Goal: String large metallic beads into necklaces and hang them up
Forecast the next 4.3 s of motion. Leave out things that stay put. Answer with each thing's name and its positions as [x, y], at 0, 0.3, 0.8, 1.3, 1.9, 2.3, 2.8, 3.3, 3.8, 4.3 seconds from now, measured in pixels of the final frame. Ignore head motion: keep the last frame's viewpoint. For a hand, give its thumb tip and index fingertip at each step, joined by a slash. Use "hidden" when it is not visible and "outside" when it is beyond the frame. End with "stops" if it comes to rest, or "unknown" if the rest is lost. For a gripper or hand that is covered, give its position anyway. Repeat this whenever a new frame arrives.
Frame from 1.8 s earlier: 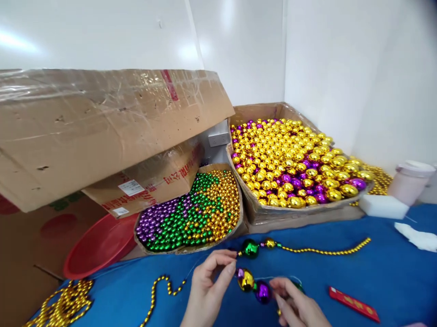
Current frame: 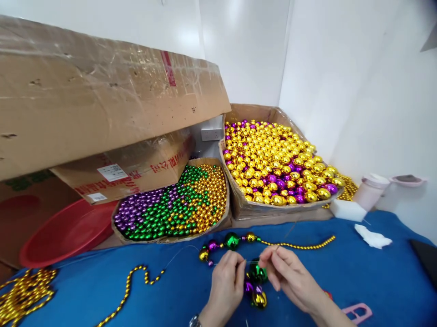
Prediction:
long thin beading needle: [283, 239] [281, 227] [289, 200] [307, 201] [325, 202] [292, 191] [282, 190] [282, 191] [307, 208] hidden
left hand: [244, 263]/[245, 273] [227, 271]/[229, 280] [277, 301]/[264, 252] [241, 278]/[242, 263] [191, 279]/[214, 250] [249, 246]/[256, 243] [258, 250]/[267, 255] [262, 260]/[264, 267] [232, 270]/[236, 279] [207, 286]/[216, 281]
right hand: [270, 254]/[261, 260] [271, 244]/[262, 250] [283, 221]/[265, 228] [385, 200]/[373, 198] [319, 220]/[301, 222] [289, 218]/[275, 222] [280, 211]/[268, 211] [281, 213]/[269, 214] [300, 230]/[287, 230] [325, 239]/[311, 234]

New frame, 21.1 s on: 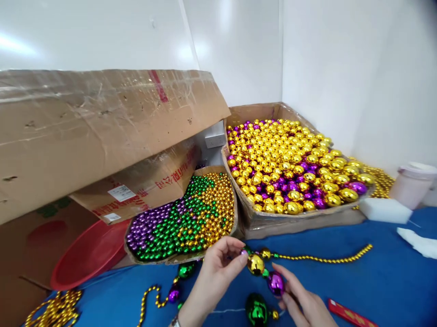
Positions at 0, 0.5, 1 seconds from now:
necklace of large green, gold and purple beads: [247, 253] [225, 257] [243, 256]
left hand: [246, 255]/[246, 252] [283, 254]/[290, 259] [292, 309]/[289, 277]
right hand: [285, 292]/[272, 268] [314, 290]/[295, 262] [299, 280]/[287, 277]

